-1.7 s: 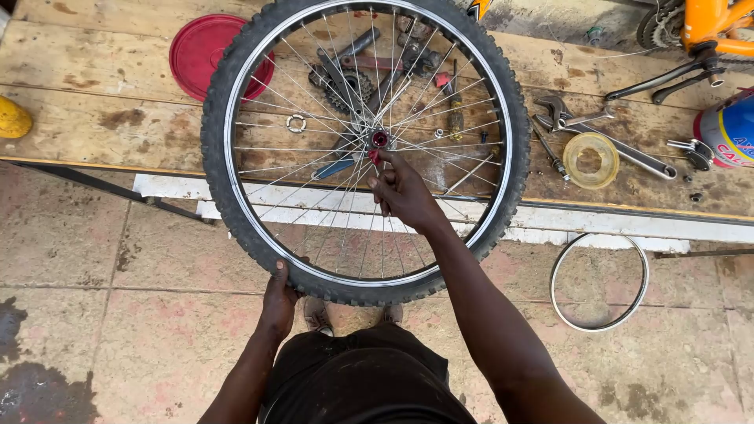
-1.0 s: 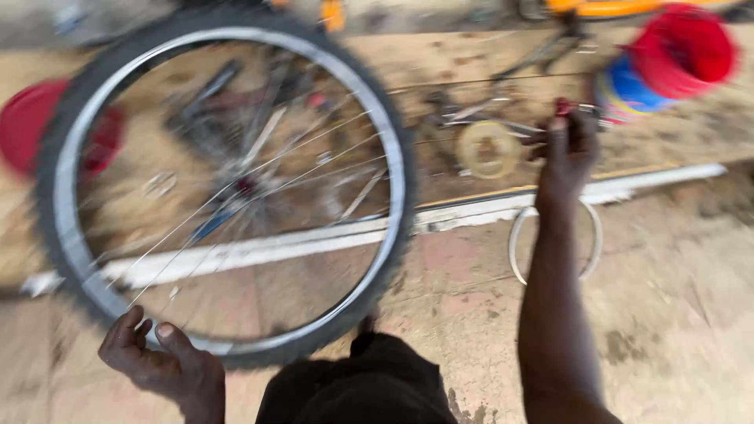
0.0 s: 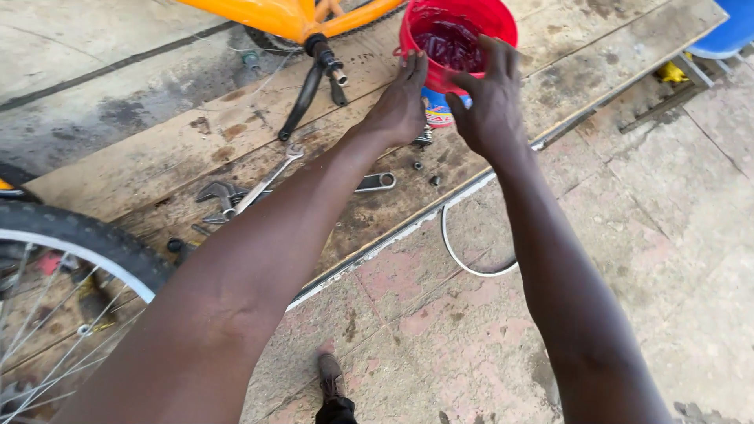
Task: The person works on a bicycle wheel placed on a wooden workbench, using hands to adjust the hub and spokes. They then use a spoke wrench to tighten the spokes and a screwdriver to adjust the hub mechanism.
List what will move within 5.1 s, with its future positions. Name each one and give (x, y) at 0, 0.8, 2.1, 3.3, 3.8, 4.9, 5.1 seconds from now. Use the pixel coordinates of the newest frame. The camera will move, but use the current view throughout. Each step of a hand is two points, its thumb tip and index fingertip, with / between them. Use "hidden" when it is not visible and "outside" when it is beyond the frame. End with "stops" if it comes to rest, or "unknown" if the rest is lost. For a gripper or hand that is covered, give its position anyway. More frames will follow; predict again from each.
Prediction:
bicycle wheel with knobby black tire: (18, 383) outside (2, 416) outside outside stops
left hand: (418, 104)/(420, 50) outside outside outside outside outside outside
right hand: (447, 96)/(446, 79) (365, 183)/(372, 151) (264, 305)/(257, 284) (219, 320)/(213, 313) outside outside outside

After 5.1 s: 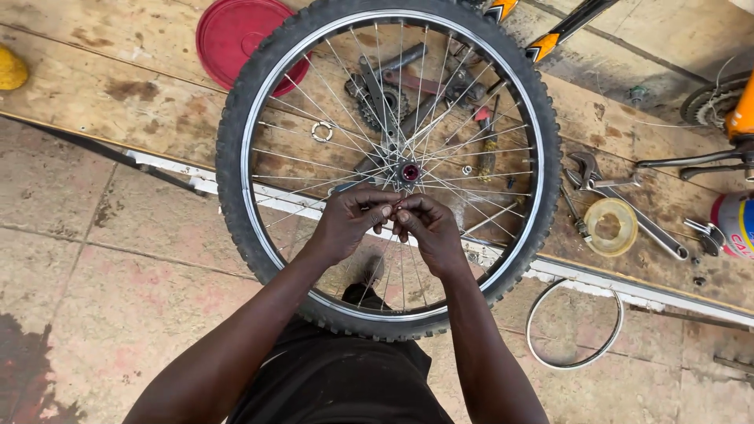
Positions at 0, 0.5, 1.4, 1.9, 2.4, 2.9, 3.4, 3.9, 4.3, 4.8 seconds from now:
left hand: (390, 206)/(397, 194) (383, 214)/(392, 202) (372, 219)/(389, 207) (366, 213)/(379, 205) (360, 214)/(371, 209) (356, 214)/(367, 207) (371, 214)/(375, 212) (394, 210)/(394, 207) (390, 206)/(383, 196) (374, 212)/(375, 203)
right hand: (400, 213)/(396, 209) (397, 214)/(391, 217) (391, 211)/(387, 209) (415, 184)/(413, 174) (409, 187)/(406, 177) (423, 197)/(427, 179) (407, 227)/(415, 207) (403, 214)/(400, 204) (415, 202)/(408, 196) (396, 199)/(410, 174)

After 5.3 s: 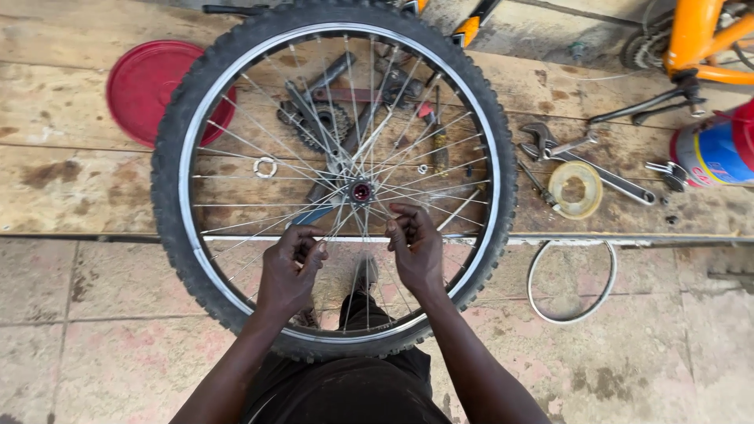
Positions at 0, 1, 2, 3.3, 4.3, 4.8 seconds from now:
bicycle wheel with knobby black tire: (344, 185) (360, 195) (497, 95) (481, 88) outside (558, 90)
left hand: (318, 245)/(320, 235) (110, 196)/(134, 228) outside/(89, 109) (58, 87)/(132, 116) outside outside
right hand: (392, 221)/(393, 205) (571, 234)/(577, 239) outside outside outside outside

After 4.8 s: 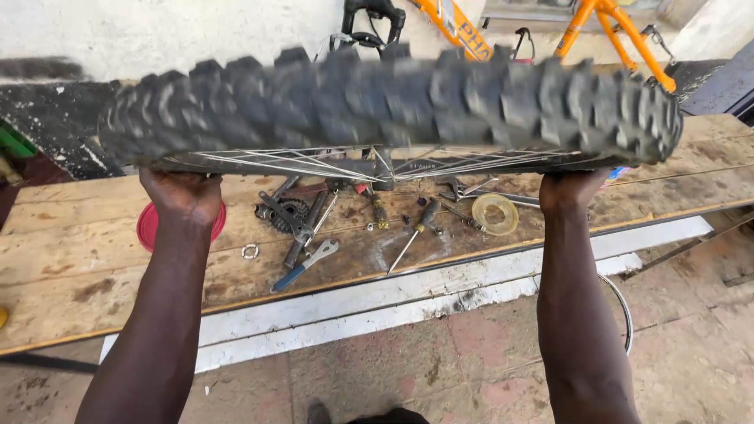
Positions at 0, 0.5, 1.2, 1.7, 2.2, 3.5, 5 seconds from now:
bicycle wheel with knobby black tire: (386, 132) (383, 250) (375, 249) (367, 243) (359, 242) (354, 249) (361, 252)
left hand: (156, 128)/(204, 118) (188, 203)/(238, 216) (247, 225)/(245, 246) (224, 223)/(227, 242) (216, 214)/(221, 236) (203, 232)/(210, 255) (209, 231)/(216, 254)
right hand: (563, 132)/(528, 138) (531, 189)/(502, 199) (495, 189)/(503, 187) (485, 192)/(502, 193) (479, 190)/(496, 193) (470, 196)/(489, 197) (478, 195)/(498, 200)

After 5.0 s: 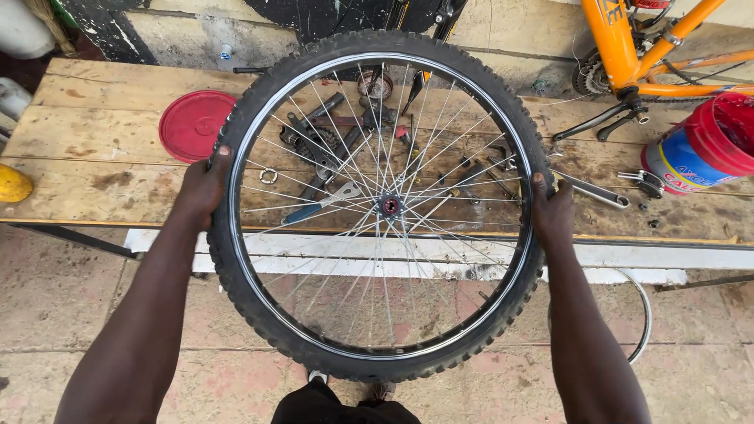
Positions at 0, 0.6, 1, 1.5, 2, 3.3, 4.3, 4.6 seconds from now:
bicycle wheel with knobby black tire: (383, 206) (391, 188) (436, 116) (498, 72) (424, 225) (391, 209) (380, 200) (380, 200)
left hand: (225, 145)/(232, 171) (199, 122)/(222, 146) (54, 28)/outside (99, 60)/(161, 17) (258, 174)/(241, 151) (138, 192)/(146, 186) (304, 202)/(300, 191) (386, 201)/(389, 194)
right hand: (536, 175)/(558, 185) (563, 160)/(579, 168) outside/(747, 124) outside (613, 177)/(571, 202) (525, 213)/(563, 205) (432, 213)/(449, 189) (395, 206)/(393, 197)

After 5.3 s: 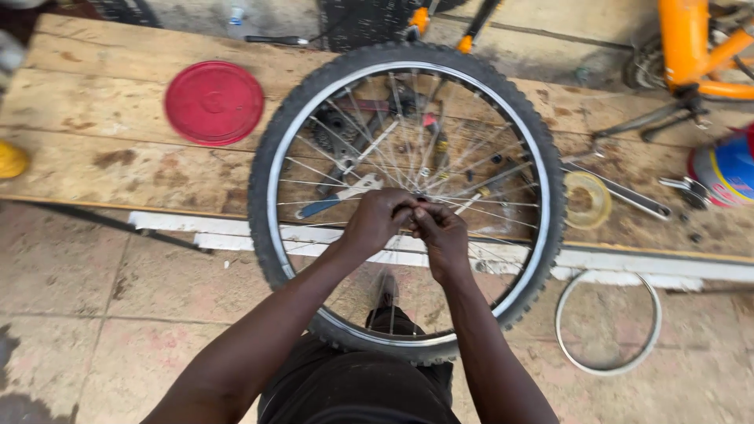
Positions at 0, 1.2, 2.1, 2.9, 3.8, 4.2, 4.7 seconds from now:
bicycle wheel with knobby black tire: (409, 203) (394, 200) (401, 198) (403, 209) (407, 208) (396, 202) (215, 185)
left hand: (412, 212)/(417, 210) (380, 223)/(382, 201) (394, 228)/(396, 192) (299, 207)/(292, 188) (376, 234)/(370, 192) (378, 229)/(369, 207) (202, 232)/(191, 212)
right hand: (417, 211)/(417, 206) (416, 204)/(421, 202) (408, 216)/(412, 207) (527, 232)/(548, 226) (548, 242)/(585, 264) (563, 234)/(590, 252) (451, 164)/(434, 160)

